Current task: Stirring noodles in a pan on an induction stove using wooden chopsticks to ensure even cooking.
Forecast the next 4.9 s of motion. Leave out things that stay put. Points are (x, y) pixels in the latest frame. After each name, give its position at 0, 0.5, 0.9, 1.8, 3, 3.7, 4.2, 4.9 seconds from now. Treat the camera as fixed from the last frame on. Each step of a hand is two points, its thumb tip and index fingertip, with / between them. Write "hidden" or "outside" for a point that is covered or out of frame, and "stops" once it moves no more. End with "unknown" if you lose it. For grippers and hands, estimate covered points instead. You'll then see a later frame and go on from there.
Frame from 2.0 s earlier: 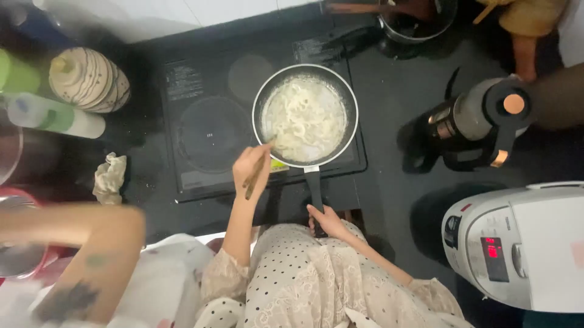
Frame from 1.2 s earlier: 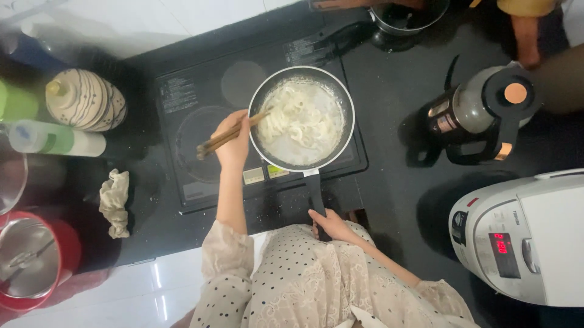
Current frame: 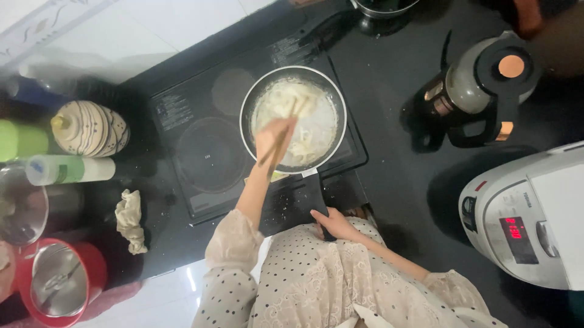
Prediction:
wooden chopsticks: (282, 137) (272, 112) (275, 180) (233, 148) (254, 164) (244, 152) (259, 190) (249, 123)
left hand: (288, 126)/(288, 125) (281, 99)/(284, 95) (295, 170)/(300, 168) (255, 135)/(256, 133) (255, 150)/(254, 149) (266, 143)/(267, 138) (283, 172)/(289, 168) (265, 110)/(267, 109)

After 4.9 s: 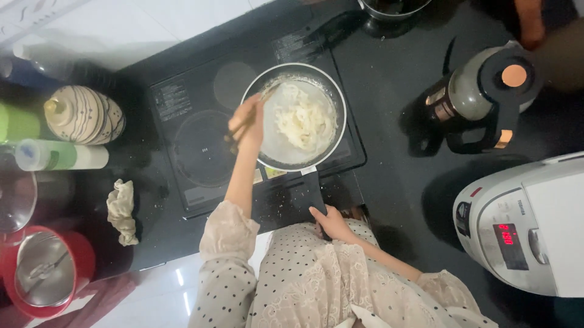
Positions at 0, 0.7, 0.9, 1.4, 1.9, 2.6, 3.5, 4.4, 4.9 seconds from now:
wooden chopsticks: (251, 116) (289, 159) (283, 136) (290, 103) (295, 131) (294, 155) (271, 180) (245, 170) (256, 195)
left hand: (268, 103)/(271, 102) (305, 152)/(312, 147) (301, 130)/(304, 129) (297, 92)/(302, 85) (307, 118)/(308, 113) (308, 143)/(309, 140) (286, 169)/(288, 164) (257, 157)/(260, 153) (274, 179)/(278, 176)

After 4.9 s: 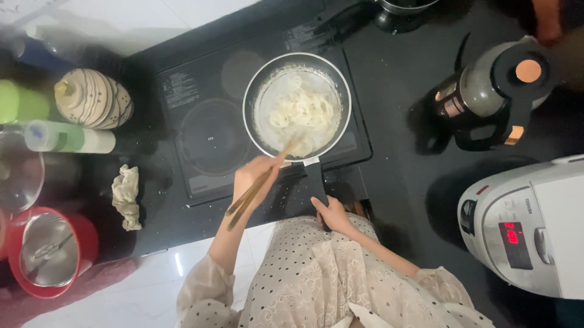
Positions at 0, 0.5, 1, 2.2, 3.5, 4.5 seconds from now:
wooden chopsticks: (260, 183) (272, 110) (277, 180) (294, 178) (272, 166) (251, 115)
pale white noodles: (304, 110) (305, 106) (303, 117) (299, 107) (295, 104) (298, 99)
left hand: (278, 168)/(283, 165) (286, 103)/(289, 98) (291, 171)/(296, 172) (303, 171)/(308, 170) (291, 154)/(294, 152) (263, 101)/(266, 95)

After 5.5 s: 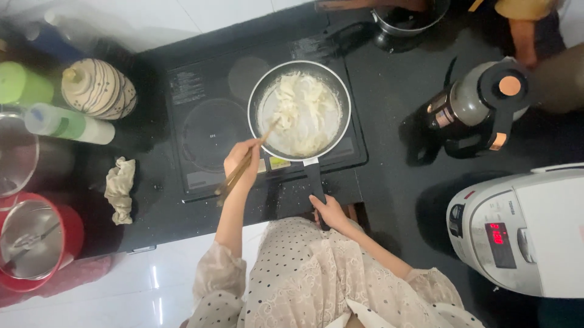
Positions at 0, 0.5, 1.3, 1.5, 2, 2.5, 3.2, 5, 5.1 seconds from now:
wooden chopsticks: (246, 162) (262, 176) (261, 116) (238, 131) (233, 132) (250, 146) (258, 130) (286, 112) (295, 113)
pale white noodles: (301, 108) (298, 109) (305, 112) (302, 112) (305, 113) (301, 110) (300, 110) (298, 125) (300, 126)
left hand: (254, 146)/(259, 142) (274, 164)/(276, 161) (271, 103)/(273, 100) (247, 121)/(251, 119) (244, 121)/(246, 115) (261, 131)/(264, 130) (269, 120)/(272, 117) (301, 109)/(307, 105) (309, 109)/(313, 103)

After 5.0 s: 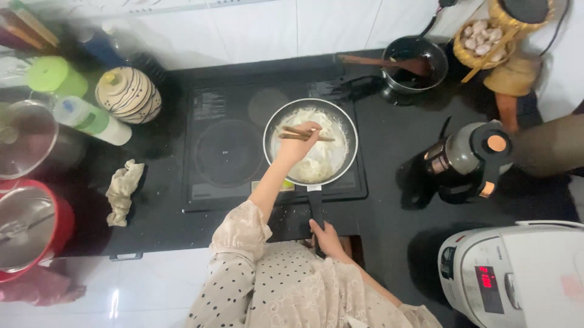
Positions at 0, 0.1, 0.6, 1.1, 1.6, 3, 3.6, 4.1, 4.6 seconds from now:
wooden chopsticks: (304, 136) (312, 138) (301, 136) (314, 158) (277, 147) (288, 148) (280, 156) (287, 156) (304, 170)
pale white noodles: (313, 149) (315, 150) (315, 146) (307, 136) (312, 141) (305, 146) (302, 144) (309, 139) (310, 137)
left hand: (318, 135)/(323, 133) (325, 136)/(329, 131) (310, 138)/(315, 135) (323, 157)/(329, 154) (289, 148)/(294, 143) (305, 149)/(288, 159) (292, 152)/(276, 168) (296, 156)/(298, 153) (318, 169)/(320, 165)

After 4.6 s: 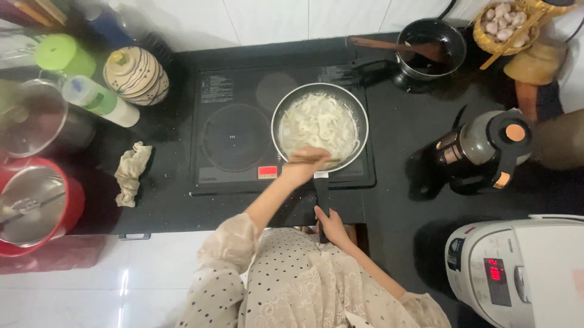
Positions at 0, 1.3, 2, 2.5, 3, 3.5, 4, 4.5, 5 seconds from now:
wooden chopsticks: (311, 159) (286, 141) (269, 137) (295, 137) (299, 124) (314, 119) (291, 143) (288, 168) (277, 159)
left hand: (326, 159)/(328, 155) (307, 143)/(310, 142) (287, 140)/(291, 134) (308, 133)/(312, 127) (319, 119)/(319, 115) (327, 114)/(330, 111) (307, 134)/(309, 132) (306, 160)/(306, 158) (294, 156)/(290, 155)

